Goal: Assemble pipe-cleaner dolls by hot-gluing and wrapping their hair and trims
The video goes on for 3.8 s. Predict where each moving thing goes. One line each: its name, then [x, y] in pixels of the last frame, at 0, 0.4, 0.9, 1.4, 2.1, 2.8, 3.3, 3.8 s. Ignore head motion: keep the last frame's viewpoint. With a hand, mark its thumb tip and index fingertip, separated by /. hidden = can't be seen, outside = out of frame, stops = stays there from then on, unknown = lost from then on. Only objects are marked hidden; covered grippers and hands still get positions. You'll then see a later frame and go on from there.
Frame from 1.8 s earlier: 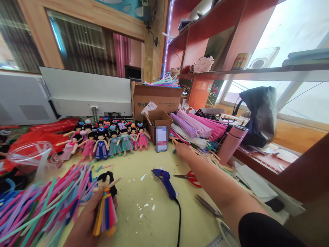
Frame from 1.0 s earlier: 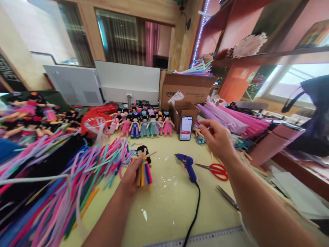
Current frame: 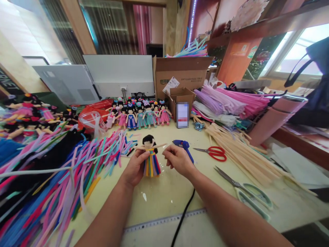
pipe-cleaner doll with rainbow skirt: [150, 155] [154, 158] [152, 157] [143, 154] [144, 154] [145, 153] [148, 155] [154, 155]
left hand: [152, 152]/[151, 148] [156, 156]/[154, 152] [154, 153]/[152, 150] [145, 151]/[143, 148] unknown
right hand: [163, 153]/[164, 157] [161, 152]/[162, 155] [158, 158]/[160, 161] [183, 91]/[188, 96] [177, 94]/[180, 91] [178, 98]/[175, 96] [163, 147]/[167, 145] [152, 169]/[154, 156]

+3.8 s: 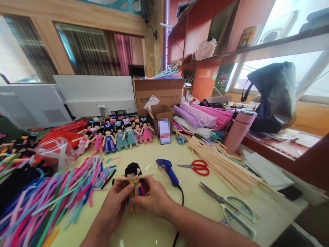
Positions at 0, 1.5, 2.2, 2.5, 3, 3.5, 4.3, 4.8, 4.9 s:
pipe-cleaner doll with rainbow skirt: [135, 185] [133, 188] [134, 183] [134, 183] [134, 183] [124, 183] [129, 184] [131, 195] [131, 197]
left hand: [137, 183]/[133, 177] [133, 184]/[137, 181] [127, 180]/[134, 179] [133, 185]/[135, 180] [133, 185]/[135, 179] [128, 183]/[128, 178] [132, 184]/[128, 179] [133, 189]/[131, 189] [133, 191]/[129, 193]
right hand: [132, 203]/[135, 185] [134, 198]/[134, 186] [134, 196]/[136, 191] [134, 199]/[135, 192] [136, 201]/[136, 194] [137, 194]/[137, 187] [138, 200]/[136, 191] [137, 200]/[137, 194] [137, 200]/[137, 194]

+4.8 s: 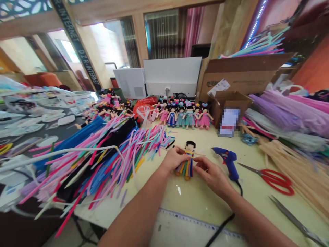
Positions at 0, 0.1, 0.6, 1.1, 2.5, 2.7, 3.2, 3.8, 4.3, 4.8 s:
yellow pipe cleaner: hidden hidden hidden hidden [190, 156] [190, 157] [198, 159] [196, 155] [215, 147] [216, 146]
left hand: [191, 157]/[188, 156] [190, 158]/[186, 158] [144, 159]/[147, 162] [140, 162]/[141, 164] [147, 161]/[150, 163] [171, 158]/[174, 158] [194, 161]/[193, 165] [172, 168]/[172, 164] [190, 163]/[184, 170] [143, 153]/[144, 150]
right hand: [194, 165]/[193, 162] [195, 166]/[193, 162] [195, 166]/[192, 165] [195, 166]/[191, 167] [201, 159]/[203, 159] [201, 159]/[202, 159] [203, 161]/[198, 160] [207, 160]/[205, 160] [222, 151]/[218, 152] [223, 152]/[220, 152]

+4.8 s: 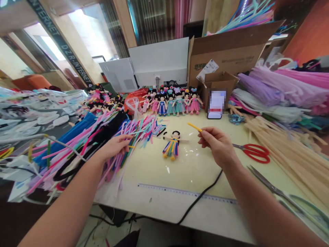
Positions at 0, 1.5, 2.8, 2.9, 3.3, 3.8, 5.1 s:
pipe-cleaner doll with rainbow skirt: [173, 145] [173, 145] [173, 145] [172, 144] [176, 139] [178, 134] [182, 148]
yellow pipe cleaner: [195, 128] [183, 141] [186, 135] [183, 137] [181, 137] [183, 135] [182, 143]
left hand: [132, 142]/[134, 140] [184, 143]/[180, 147] [167, 135]/[165, 142] [170, 137]/[168, 145] [177, 141]/[172, 137] [179, 139]/[175, 133] [183, 146]/[181, 149]
right hand: [201, 132]/[200, 133] [187, 140]/[186, 142] [189, 141]/[189, 144] [184, 143]/[185, 146] [184, 143]/[185, 146] [189, 139]/[187, 142] [187, 142]/[183, 144]

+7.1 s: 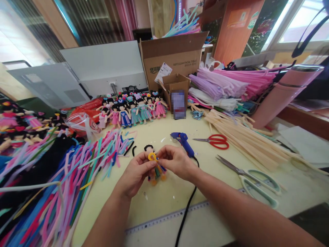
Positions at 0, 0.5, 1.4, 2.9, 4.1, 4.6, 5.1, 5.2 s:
yellow pipe cleaner: [152, 157] [153, 160] [155, 162] [153, 158] [149, 154] [145, 154] [143, 154] [143, 152]
left hand: [159, 163]/[154, 161] [159, 168]/[156, 165] [158, 170]/[158, 165] [159, 161]/[154, 166] [154, 157]/[152, 159] [150, 156]/[149, 158] [149, 154]/[148, 157] [148, 154]/[148, 157]
right hand: [158, 162]/[157, 160] [160, 165]/[149, 158] [161, 164]/[150, 160] [158, 160]/[150, 154] [168, 137]/[162, 131] [181, 97]/[184, 100] [184, 86]/[184, 92] [184, 82]/[182, 87]

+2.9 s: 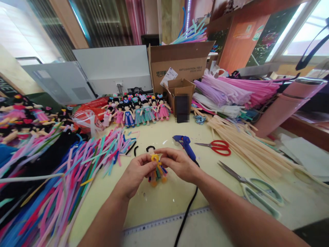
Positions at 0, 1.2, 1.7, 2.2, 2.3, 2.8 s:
yellow pipe cleaner: [155, 158] [151, 155] [148, 155] [146, 153] [146, 152] [152, 157]
left hand: [162, 162]/[156, 166] [157, 158]/[154, 160] [153, 156]/[152, 158] [152, 154]/[150, 158] [152, 154]/[150, 157] [156, 160]/[153, 164]
right hand: [160, 161]/[153, 154] [172, 138]/[167, 133] [185, 101]/[188, 104] [189, 91]/[189, 97] [189, 87]/[187, 92] [157, 164]/[150, 152]

